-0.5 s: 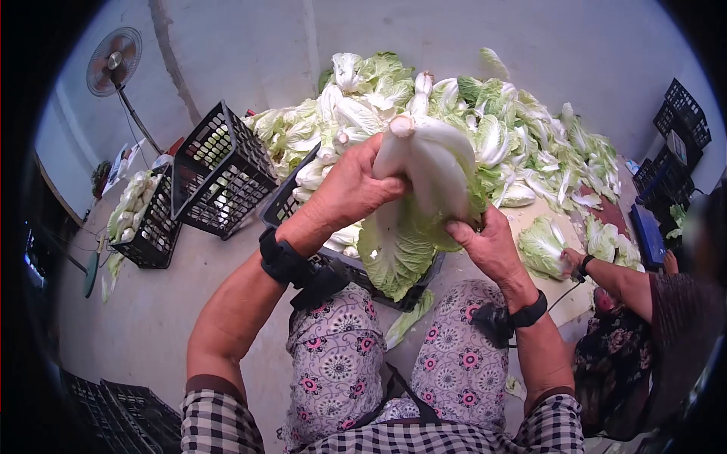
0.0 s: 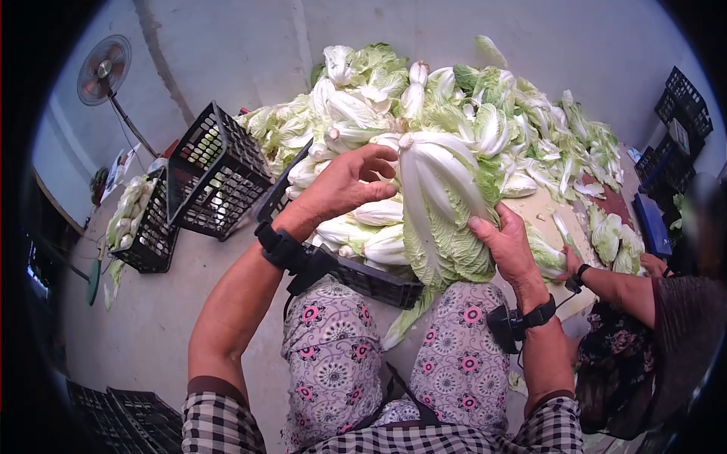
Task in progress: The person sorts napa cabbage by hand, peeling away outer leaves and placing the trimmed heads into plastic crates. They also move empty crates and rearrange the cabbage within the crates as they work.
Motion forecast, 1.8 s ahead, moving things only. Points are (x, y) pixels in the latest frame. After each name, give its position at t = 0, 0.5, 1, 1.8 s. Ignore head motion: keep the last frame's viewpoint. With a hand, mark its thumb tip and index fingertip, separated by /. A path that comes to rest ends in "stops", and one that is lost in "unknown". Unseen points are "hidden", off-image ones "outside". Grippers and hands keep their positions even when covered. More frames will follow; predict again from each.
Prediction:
pale green napa cabbage head: (443, 204) (489, 249) (544, 228) (544, 228)
left hand: (400, 191)/(398, 160) (347, 222)/(346, 209) (331, 245)/(333, 234) (363, 223)/(372, 198)
right hand: (472, 218)/(469, 202) (508, 232)/(502, 229) (541, 228)/(548, 226) (455, 211)/(458, 197)

